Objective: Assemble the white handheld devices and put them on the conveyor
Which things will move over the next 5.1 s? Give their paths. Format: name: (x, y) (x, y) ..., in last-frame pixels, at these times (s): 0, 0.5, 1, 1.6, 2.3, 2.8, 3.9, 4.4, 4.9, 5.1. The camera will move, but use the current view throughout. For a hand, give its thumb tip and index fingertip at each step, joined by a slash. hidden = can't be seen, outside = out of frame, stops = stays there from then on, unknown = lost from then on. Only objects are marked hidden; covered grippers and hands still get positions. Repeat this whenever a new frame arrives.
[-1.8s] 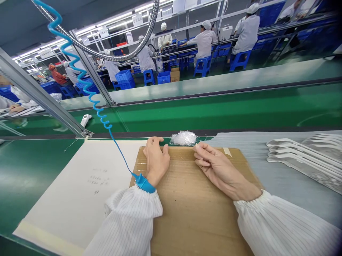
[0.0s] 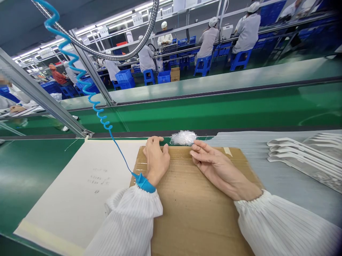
right hand: (191, 152)/(196, 142) (192, 145)/(194, 143) (192, 146)/(195, 146) (195, 141)/(194, 142) (190, 151)/(195, 142) (190, 154)/(195, 142) (209, 136)/(213, 152) (218, 138)/(233, 158) (219, 136)/(229, 153) (221, 137)/(232, 155)

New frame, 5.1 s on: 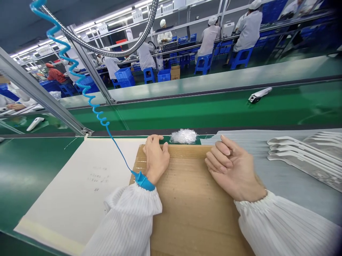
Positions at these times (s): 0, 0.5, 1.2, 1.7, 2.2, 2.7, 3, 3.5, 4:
right hand: (221, 135)/(231, 154) (224, 133)/(232, 154) (221, 136)/(235, 157) (219, 136)/(231, 155) (212, 135)/(212, 142) (218, 134)/(228, 153) (219, 136)/(232, 155) (223, 136)/(236, 156) (226, 136)/(242, 156)

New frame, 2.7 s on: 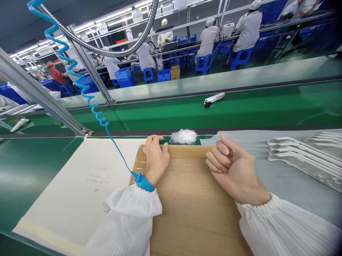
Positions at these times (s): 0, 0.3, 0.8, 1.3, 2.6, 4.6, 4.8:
white handheld device body: (214, 100) (214, 100) (214, 100) (214, 100) (181, 101) (165, 145) (169, 143)
white plastic front cover: (305, 168) (305, 168) (305, 168) (305, 168) hidden hidden (248, 153)
left hand: (164, 145)/(164, 140) (164, 145)/(164, 140) (164, 145)/(164, 140) (165, 146)/(166, 140) (173, 142)/(167, 133) (178, 137)/(181, 143) (183, 141)/(185, 145)
right hand: (218, 135)/(228, 154) (220, 136)/(232, 156) (223, 137)/(237, 157) (227, 136)/(242, 157) (176, 101)/(187, 110) unknown

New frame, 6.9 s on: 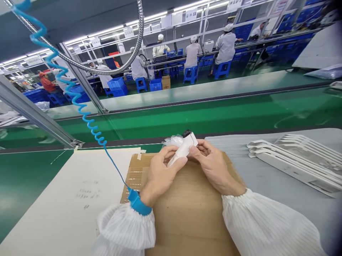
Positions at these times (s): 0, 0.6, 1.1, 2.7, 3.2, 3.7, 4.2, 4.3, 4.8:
white handheld device body: (184, 146) (188, 150) (176, 156) (147, 118) (122, 127) stops
white plastic front cover: (182, 154) (188, 155) (187, 160) hidden hidden hidden hidden hidden hidden
left hand: (186, 158)/(182, 150) (188, 161)/(182, 150) (192, 161)/(185, 145) (146, 124)/(144, 123) (160, 155)/(161, 149) (157, 153)/(157, 147) stops
right hand: (189, 146)/(189, 143) (198, 137)/(192, 144) (189, 142)/(182, 150) (185, 153)/(188, 143) (184, 155)/(187, 144) (184, 155)/(188, 144) (184, 157)/(188, 145) (184, 157)/(188, 145) (186, 146)/(187, 147)

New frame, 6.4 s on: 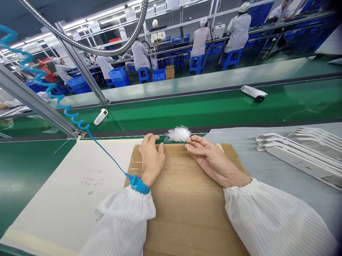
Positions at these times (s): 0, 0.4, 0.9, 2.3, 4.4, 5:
white handheld device body: (254, 93) (254, 93) (254, 93) (254, 93) (168, 111) (173, 138)
left hand: (160, 144)/(160, 138) (160, 144)/(160, 138) (160, 144)/(160, 138) (154, 151)/(163, 138) (162, 142)/(158, 128) (175, 147)/(181, 143)
right hand: (186, 146)/(194, 139) (187, 144)/(193, 138) (188, 141)/(193, 144) (188, 144)/(193, 141) (174, 108)/(181, 113) (187, 137)/(187, 137)

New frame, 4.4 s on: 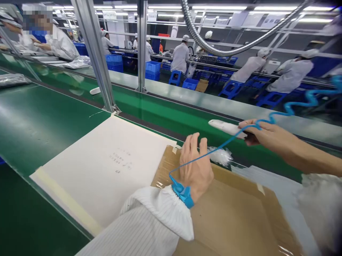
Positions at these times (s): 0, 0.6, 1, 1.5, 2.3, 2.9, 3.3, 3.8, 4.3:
white handheld device body: (230, 129) (243, 162) (215, 150) (212, 146) stops
left hand: (210, 157)/(212, 141) (224, 168)/(228, 166) (206, 153)/(208, 154) (202, 149)/(202, 150) (203, 149)/(203, 151) stops
right hand: (239, 128)/(242, 136) (252, 166)/(248, 166) (239, 163)/(234, 169) (279, 180)/(275, 180) (219, 152)/(226, 156) outside outside outside unknown

